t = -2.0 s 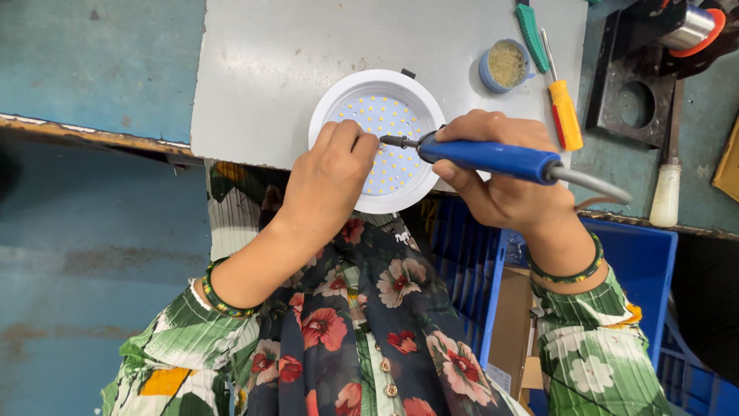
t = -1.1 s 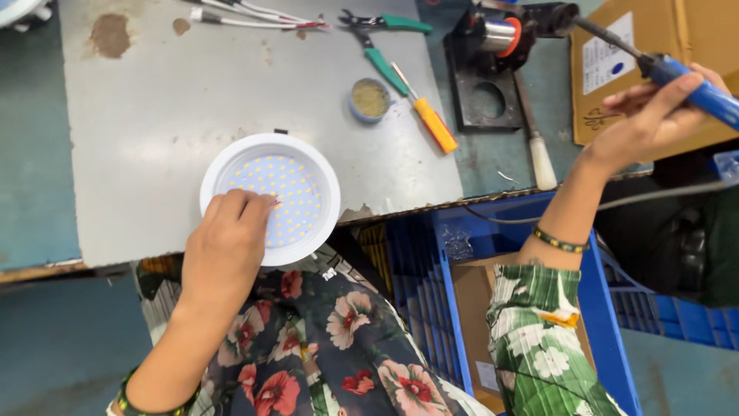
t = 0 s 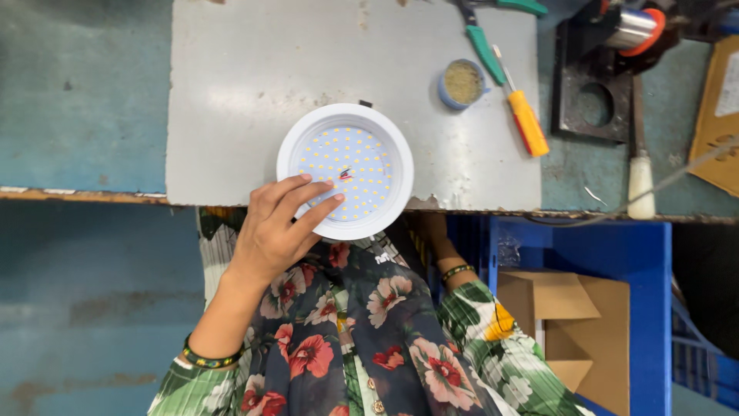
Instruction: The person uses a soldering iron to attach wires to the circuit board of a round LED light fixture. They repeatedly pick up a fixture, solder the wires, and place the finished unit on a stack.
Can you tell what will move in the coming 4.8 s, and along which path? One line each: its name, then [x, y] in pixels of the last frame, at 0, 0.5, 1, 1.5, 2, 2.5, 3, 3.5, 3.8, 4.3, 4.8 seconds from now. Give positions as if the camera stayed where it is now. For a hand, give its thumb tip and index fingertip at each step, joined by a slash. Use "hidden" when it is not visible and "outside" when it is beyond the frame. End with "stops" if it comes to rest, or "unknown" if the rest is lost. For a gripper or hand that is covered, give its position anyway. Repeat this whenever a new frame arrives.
round white LED fixture: [345, 171] [340, 152] [288, 138] outside outside outside outside outside outside hidden hidden
round white LED fixture: hidden hidden outside outside outside outside outside outside outside outside [234, 112]
left hand: [323, 220]/[338, 196] [313, 206]/[334, 187] [281, 202]/[299, 185] [72, 145]/[44, 128] [80, 119]/[10, 51] [55, 93]/[23, 66] outside outside outside outside [214, 133]/[185, 89]
right hand: [407, 205]/[415, 194] [397, 196]/[404, 185] [319, 198]/[319, 181] [318, 193]/[317, 182] [319, 192]/[318, 181] [324, 191]/[333, 188] [331, 193]/[337, 187] [326, 192]/[332, 188] [330, 203]/[334, 198] [359, 265]/[361, 258] [507, 140]/[531, 118]

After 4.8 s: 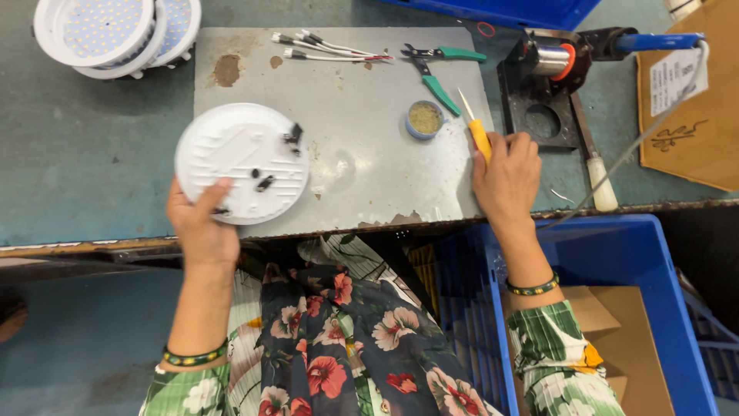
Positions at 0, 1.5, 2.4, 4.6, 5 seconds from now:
round white LED fixture: [242, 163] [276, 177] [197, 140] [223, 161] [215, 156]
yellow-handled screwdriver: [478, 135] [359, 225] [390, 231] [471, 127] [471, 127]
white wire lead with connector: [327, 58] [327, 58] [327, 58] hidden [416, 98]
left hand: [227, 181]/[203, 151] [277, 213]/[271, 202] [210, 173]/[185, 150] [208, 160]/[191, 145] [210, 160]/[188, 145]
right hand: [474, 154]/[490, 133] [375, 234]/[376, 219] [410, 235]/[402, 230] [381, 79]/[387, 85] [426, 93]/[417, 93]

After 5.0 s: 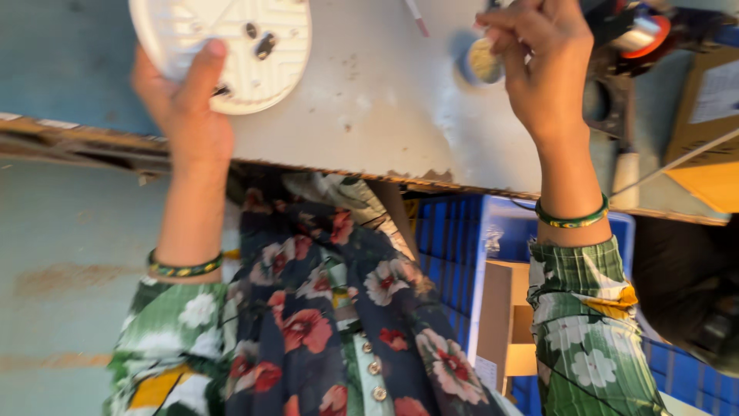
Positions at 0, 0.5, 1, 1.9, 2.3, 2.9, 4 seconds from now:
round white LED fixture: [222, 40] [215, 36] [218, 38] [258, 56] [330, 104] [349, 130] [371, 178]
white wire lead with connector: [491, 37] [504, 56] [500, 54] [451, 175] [383, 193] hidden hidden
left hand: [215, 44]/[184, 13] [211, 49]/[180, 13] [214, 49]/[183, 16] [258, 96]/[239, 67] [325, 147]/[314, 119] [337, 172]/[333, 148] [366, 215]/[373, 209]
right hand: [504, 35]/[496, 31] [517, 57]/[515, 57] [515, 51]/[510, 57] [430, 114]/[426, 115] [359, 141]/[356, 142] [367, 151]/[380, 148] [371, 184]/[383, 155]

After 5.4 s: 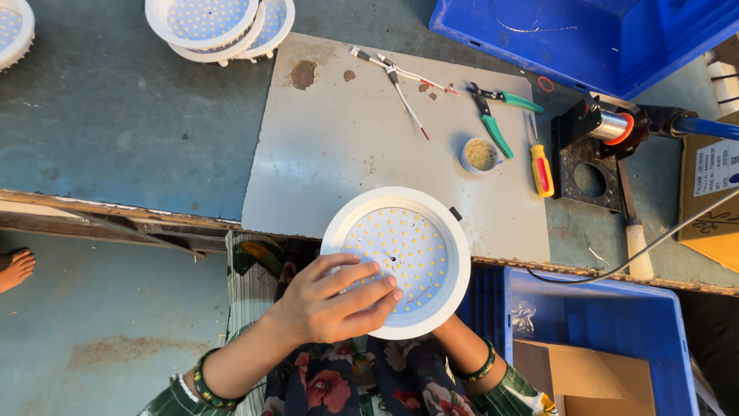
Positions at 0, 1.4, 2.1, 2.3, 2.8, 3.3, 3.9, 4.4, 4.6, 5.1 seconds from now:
blue soldering iron: [701, 127] [701, 127] [701, 127] [701, 127] [701, 127] [701, 127] [701, 127] [709, 135] [723, 133] [662, 163]
round white LED fixture: [395, 262] [397, 265] [360, 188] [359, 185] [370, 179] [367, 172] [345, 191] [349, 190] [356, 187] [362, 197]
left hand: [387, 297]/[391, 301] [383, 304]/[393, 297] [345, 221]/[363, 216] [332, 242]/[344, 208] [365, 173]/[358, 142] [358, 176]/[353, 151] [345, 188]/[340, 181] [350, 196]/[347, 186] [352, 189]/[352, 184] [357, 198]/[354, 193]
right hand: [395, 280]/[388, 253] [389, 290]/[382, 263] [389, 261]/[381, 243] [415, 256]/[411, 246] [388, 236]/[392, 222] [393, 226]/[394, 213] [375, 257]/[378, 246] [679, 132]/[700, 139] [692, 132]/[705, 136] outside/[720, 264]

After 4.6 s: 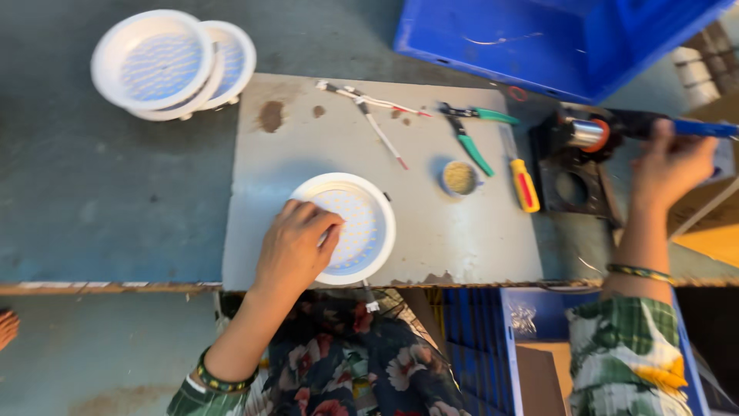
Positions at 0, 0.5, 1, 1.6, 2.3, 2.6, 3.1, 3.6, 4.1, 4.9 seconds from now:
blue soldering iron: [693, 128] [638, 171] [557, 236] [482, 237] [454, 230] [451, 232] [448, 232] [448, 230] [450, 229] [442, 224]
round white LED fixture: [339, 228] [348, 237] [357, 227] stops
left hand: [336, 231]/[335, 226] [342, 238]/[339, 235] [351, 229]/[347, 225] [346, 232]/[348, 231] [349, 231]/[353, 230] stops
right hand: [663, 128]/[677, 131] [738, 257]/[707, 261] [567, 240]/[562, 226] [477, 246]/[484, 225] [445, 233]/[452, 219] [442, 234]/[451, 220] [439, 233]/[447, 219] [440, 231]/[449, 217] [441, 229]/[449, 214] [434, 222]/[441, 214]

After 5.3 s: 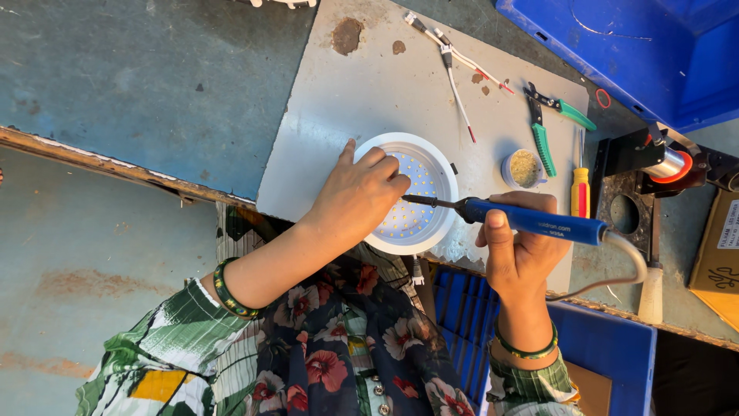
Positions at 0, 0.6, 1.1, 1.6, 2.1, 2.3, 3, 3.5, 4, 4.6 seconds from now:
blue soldering iron: [508, 216] [496, 220] [567, 252] [629, 282] [654, 289] [660, 299] [642, 294] [645, 293] [647, 296] [633, 291]
round white LED fixture: [400, 193] [398, 191] [397, 190] [397, 193] [419, 197] [431, 201] [424, 199] [431, 188] [437, 199] [419, 202]
white wire lead with connector: [416, 267] [416, 267] [416, 267] [416, 267] [484, 207] [493, 199] [493, 199] [495, 169] [475, 145] [482, 178]
left hand: [392, 193]/[394, 189] [390, 191]/[393, 189] [385, 190]/[393, 189] [335, 236]/[351, 211] [452, 262]/[437, 240] [432, 198]/[434, 188] [415, 202]/[412, 188] [420, 199]/[418, 194] [438, 206]/[432, 199] [419, 206]/[414, 201]
right hand: [493, 209]/[500, 205] [477, 211]/[488, 206] [553, 242]/[557, 234] [636, 282]/[624, 267] [665, 294]/[649, 278] [675, 305]/[656, 288] [657, 306]/[639, 286] [660, 304]/[643, 285] [662, 308]/[645, 287] [647, 299]/[631, 279]

